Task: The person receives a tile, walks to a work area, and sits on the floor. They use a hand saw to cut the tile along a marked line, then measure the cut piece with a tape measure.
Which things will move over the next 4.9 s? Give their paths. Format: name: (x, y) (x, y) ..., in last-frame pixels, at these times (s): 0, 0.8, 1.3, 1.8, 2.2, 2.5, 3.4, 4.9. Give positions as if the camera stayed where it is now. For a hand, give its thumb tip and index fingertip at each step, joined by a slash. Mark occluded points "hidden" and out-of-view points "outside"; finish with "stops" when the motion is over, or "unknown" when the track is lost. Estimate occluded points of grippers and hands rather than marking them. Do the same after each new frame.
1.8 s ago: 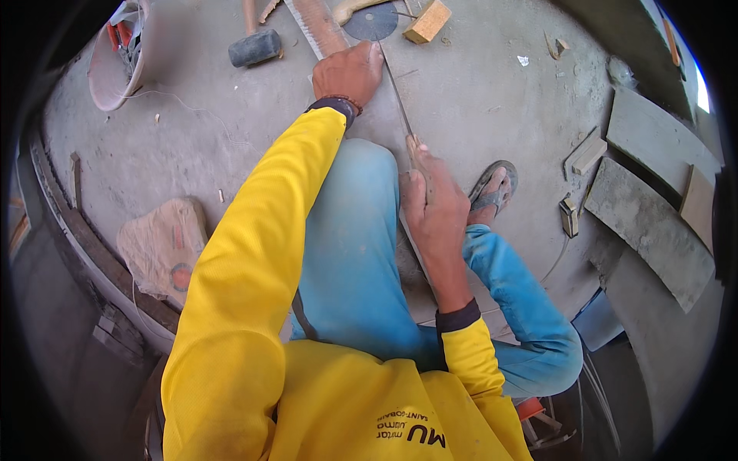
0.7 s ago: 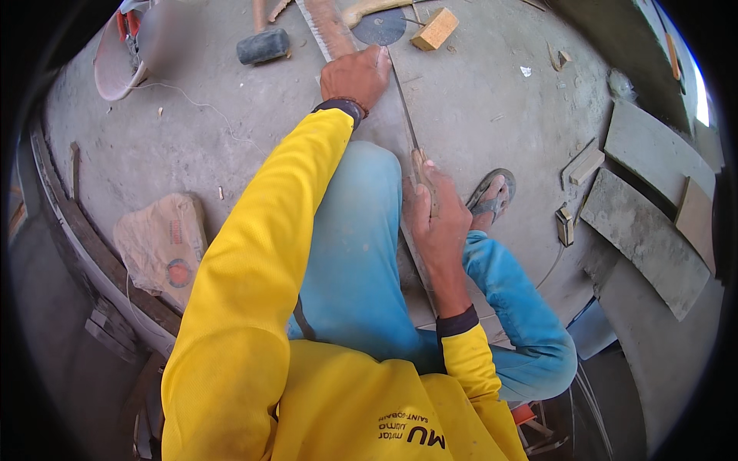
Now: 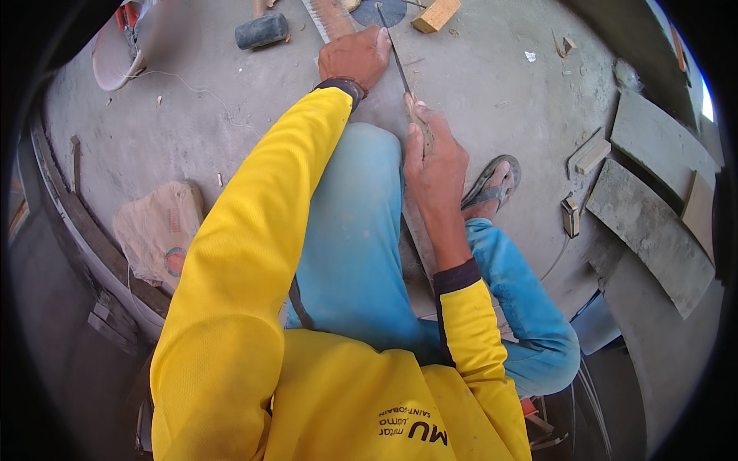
narrow hand saw with wooden handle: (405, 83) (405, 81) (407, 105) (412, 139) (408, 121) (408, 94) (409, 117) (411, 126)
right hand: (415, 132)/(421, 107) (417, 126)/(421, 106) (414, 153)/(419, 134) (418, 191)/(426, 166) (418, 171)/(423, 149) (418, 140)/(422, 121) (414, 164)/(420, 144) (413, 173)/(419, 151)

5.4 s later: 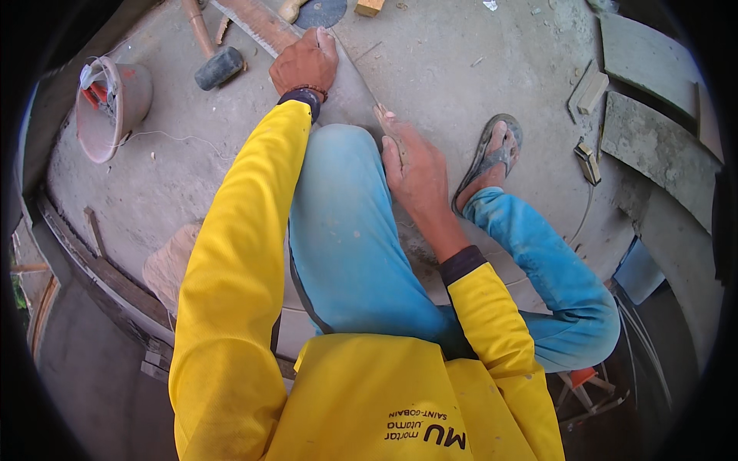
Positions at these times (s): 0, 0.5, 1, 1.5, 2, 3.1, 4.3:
narrow hand saw with wooden handle: (374, 98) (377, 103) (388, 131) (403, 158) (397, 146) (387, 118) (386, 118)
right hand: (390, 142)/(391, 120) (393, 147)/(394, 120) (405, 177)/(406, 153) (416, 202)/(418, 177) (412, 191)/(412, 169) (405, 163)/(404, 140) (401, 163)/(402, 140)

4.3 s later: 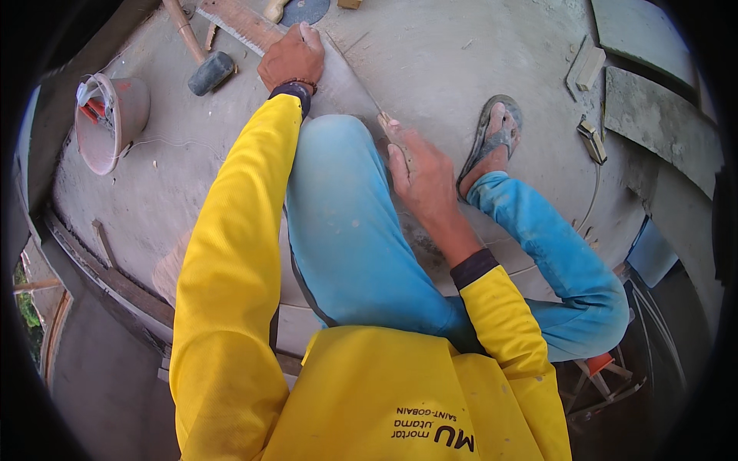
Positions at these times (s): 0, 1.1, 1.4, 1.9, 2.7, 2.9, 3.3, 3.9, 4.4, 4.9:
narrow hand saw with wooden handle: (377, 106) (403, 157) (401, 150) (403, 154) (403, 153) (387, 118) (385, 118) (420, 144) (390, 125) (408, 158)
right hand: (395, 150)/(395, 127) (418, 191)/(418, 167) (421, 193)/(421, 169) (423, 198)/(422, 176) (421, 196)/(421, 176) (405, 163)/(405, 140) (402, 168)/(401, 144) (436, 187)/(438, 167) (414, 167)/(413, 146) (428, 202)/(427, 180)

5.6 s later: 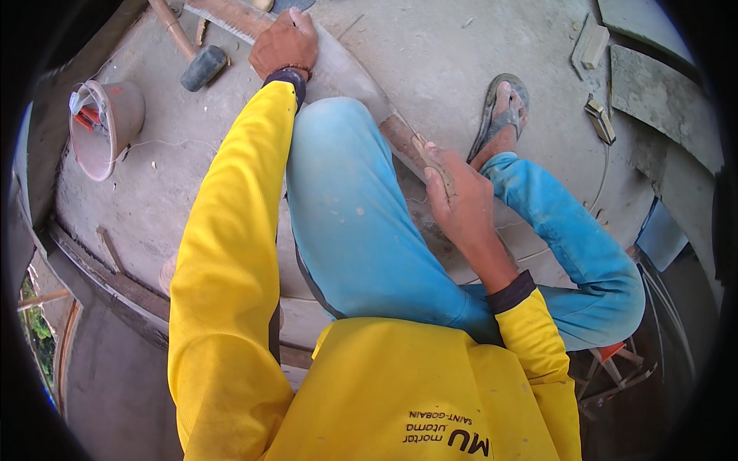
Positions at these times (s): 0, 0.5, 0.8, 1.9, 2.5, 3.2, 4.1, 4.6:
narrow hand saw with wooden handle: (409, 127) (424, 126) (474, 98) hidden (429, 59) (428, 69) (451, 91) (448, 98)
grey rectangular tile: (336, 73) (331, 73) (307, 31) (347, 4) (346, 52) (332, 55) (302, 69) (275, 42)
left hand: (298, 10)/(292, 19) (293, 10)/(288, 22) (228, 34)/(240, 41) (321, 120)/(305, 91) (298, 55)/(287, 84) (246, 16)/(240, 12) (291, 124)/(292, 122) (244, 64)/(228, 71)
right hand: (432, 169)/(432, 145) (449, 169)/(448, 148) (482, 159)/(481, 135) (404, 135)/(405, 110) (438, 125)/(437, 93) (435, 123)/(434, 99) (456, 140)/(452, 114) (461, 145)/(474, 121)

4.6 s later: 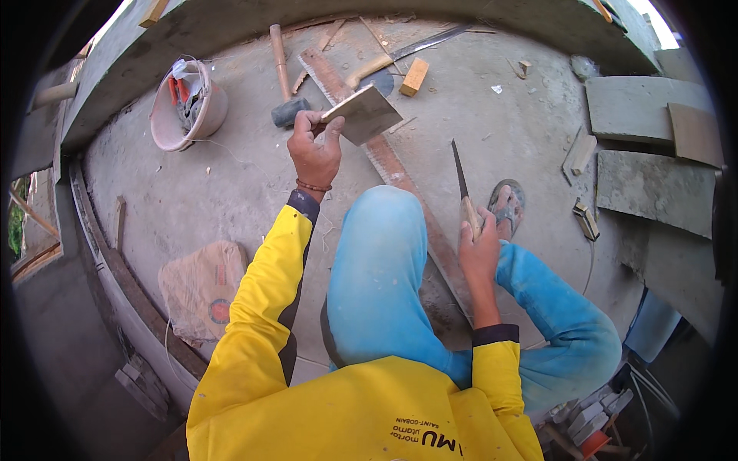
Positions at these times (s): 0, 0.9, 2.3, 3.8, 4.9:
narrow hand saw with wooden handle: (464, 189) (413, 176) (421, 176) (412, 158) (416, 165)
grey rectangular tile: (363, 114) (372, 143) (384, 143) (384, 147) (387, 149)
left hand: (338, 119)/(326, 119) (347, 107)/(339, 105) (377, 121)/(359, 97) (379, 109)/(367, 99) (379, 108)/(367, 96)
right hand: (467, 225)/(480, 209) (427, 222)/(434, 198) (436, 219)/(441, 196) (429, 194)/(430, 168) (432, 204)/(433, 176)

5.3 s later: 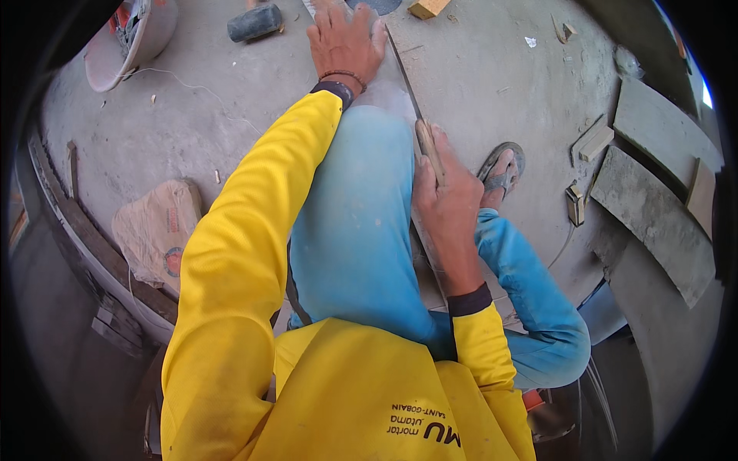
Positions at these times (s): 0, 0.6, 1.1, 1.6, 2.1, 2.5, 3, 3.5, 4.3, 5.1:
narrow hand saw with wooden handle: (416, 109) (419, 119) (422, 135) (415, 96) (416, 104) (413, 102) (422, 147) (422, 154) (428, 169) (428, 167)
right hand: (426, 162)/(437, 127) (428, 171)/(439, 138) (433, 188)/(443, 153) (425, 145)/(435, 111) (425, 152)/(436, 117) (422, 152)/(434, 114) (428, 198)/(442, 162) (425, 201)/(439, 164) (429, 214)/(444, 177) (432, 219)/(446, 181)

